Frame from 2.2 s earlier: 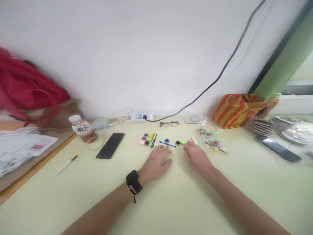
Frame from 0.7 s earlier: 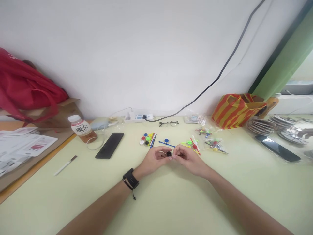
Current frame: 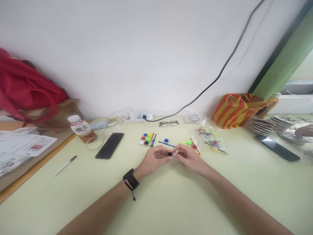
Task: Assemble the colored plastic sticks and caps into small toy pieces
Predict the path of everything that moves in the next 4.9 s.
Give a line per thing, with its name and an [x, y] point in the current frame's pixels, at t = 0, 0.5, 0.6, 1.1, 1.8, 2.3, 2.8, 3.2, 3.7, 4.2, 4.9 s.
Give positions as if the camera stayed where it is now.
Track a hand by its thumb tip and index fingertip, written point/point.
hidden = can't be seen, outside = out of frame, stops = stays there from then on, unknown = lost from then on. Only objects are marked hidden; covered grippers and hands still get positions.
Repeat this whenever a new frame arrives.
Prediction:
left hand: [174, 159]/[173, 154] [174, 158]/[171, 154] [173, 157]/[168, 153] [172, 156]/[169, 146] [172, 159]/[173, 157] [174, 161]/[175, 152] [174, 160]/[172, 155] [170, 153]/[170, 150] stops
right hand: [173, 153]/[174, 154] [173, 155]/[173, 149] [173, 153]/[175, 149] [175, 150]/[175, 150] [175, 149]/[175, 150] [175, 148]/[175, 149] [178, 146]/[178, 142] [179, 148]/[174, 149] [174, 152]/[172, 147] [182, 144]/[179, 159] [174, 153]/[173, 142]

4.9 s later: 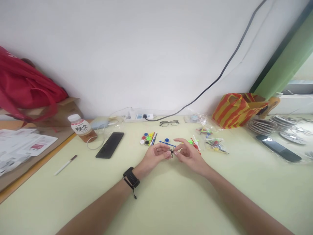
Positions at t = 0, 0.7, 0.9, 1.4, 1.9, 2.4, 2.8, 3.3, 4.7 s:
black plastic arrow stick: [173, 152] [173, 154] [173, 152] [173, 155] [173, 155] [178, 156] [185, 147] [182, 147] [182, 147]
black round cap: [172, 151] [171, 151] [171, 152] [171, 151] [172, 153] hidden hidden hidden [186, 151]
blue plastic arrow stick: [167, 144] [167, 144] [167, 144] [167, 144] [167, 144] [167, 144] [168, 144] [172, 160] [161, 145]
left hand: [172, 154]/[171, 149] [171, 153]/[171, 149] [172, 153]/[171, 149] [171, 153]/[170, 149] [172, 154]/[171, 150] [170, 151]/[170, 149] [171, 160]/[172, 148] [168, 157]/[174, 156] [159, 150]/[164, 147]
right hand: [175, 153]/[174, 142] [177, 147]/[181, 154] [173, 154]/[175, 154] [178, 148]/[183, 164] [172, 155]/[175, 158] [181, 162]/[187, 165] [188, 152]/[191, 157] [178, 157]/[179, 157] [176, 163]/[176, 167]

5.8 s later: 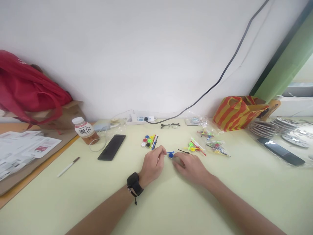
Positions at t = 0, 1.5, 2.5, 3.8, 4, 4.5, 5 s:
black round cap: [187, 153] hidden hidden [194, 153] [194, 153] [192, 152] [191, 153]
green arrow spinner toy: [191, 145] [191, 145] [191, 145] [189, 146] [188, 145] [186, 145] [184, 145]
left hand: [162, 154]/[166, 156] [167, 156]/[172, 157] [160, 151]/[164, 146] stops
right hand: [177, 163]/[175, 160] [177, 155]/[176, 158] [183, 147]/[195, 163] [188, 150]/[187, 145] [188, 150]/[185, 146] [187, 150]/[184, 145] [185, 150]/[182, 143]

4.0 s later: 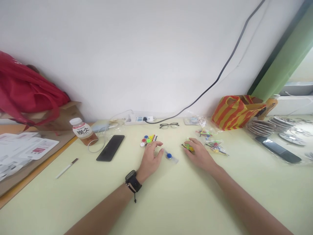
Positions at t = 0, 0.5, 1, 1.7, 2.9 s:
black plastic arrow stick: [186, 148] [186, 149] [186, 150] [187, 150] [180, 165]
black round cap: [193, 152] [191, 152] [190, 152] [190, 152] [183, 165]
green arrow spinner toy: [187, 145] [185, 145] [183, 145] [183, 146] [172, 149]
left hand: [162, 150]/[163, 146] [162, 150]/[164, 146] [162, 150]/[164, 146] [164, 151]/[166, 148] [172, 164]/[174, 148]
right hand: [187, 149]/[184, 145] [186, 149]/[183, 144] [184, 150]/[181, 142] [185, 150]/[180, 146] [177, 158]/[176, 144]

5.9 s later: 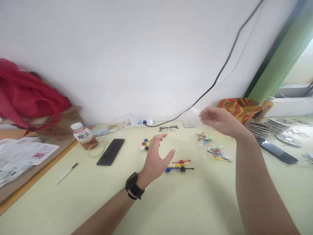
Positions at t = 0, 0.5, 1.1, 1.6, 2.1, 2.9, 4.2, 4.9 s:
small clear plastic bag: [193, 117] [174, 139] [169, 137] [170, 142] [170, 134] [167, 127] [176, 140] [174, 144]
left hand: [173, 150]/[168, 136] [171, 147]/[168, 147] [166, 142]/[163, 147] [161, 142]/[160, 145] [163, 137]/[162, 142] [157, 124]/[157, 128] [164, 139]/[173, 136] [160, 135]/[173, 139]
right hand: [201, 121]/[200, 120] [183, 146]/[175, 139] [175, 135]/[171, 126] [180, 132]/[178, 133] [179, 130]/[179, 132] [179, 140]/[179, 137] [192, 135]/[163, 144] [186, 134]/[165, 149]

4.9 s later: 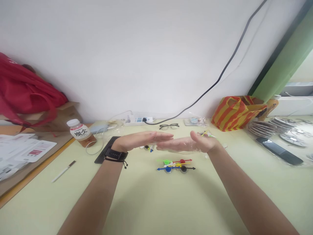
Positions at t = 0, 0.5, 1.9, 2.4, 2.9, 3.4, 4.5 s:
green arrow spinner toy: [167, 162] hidden [166, 161] [172, 142] [179, 125] [167, 141] [168, 142]
small clear plastic bag: [176, 144] [177, 156] [162, 132] [163, 134] [169, 132] [168, 137] [169, 136]
left hand: [160, 134]/[174, 137] [174, 167]/[188, 150] [157, 136]/[164, 129] [156, 135]/[163, 129] [156, 132]/[166, 132] [165, 137]/[173, 132] [166, 140]/[175, 131]

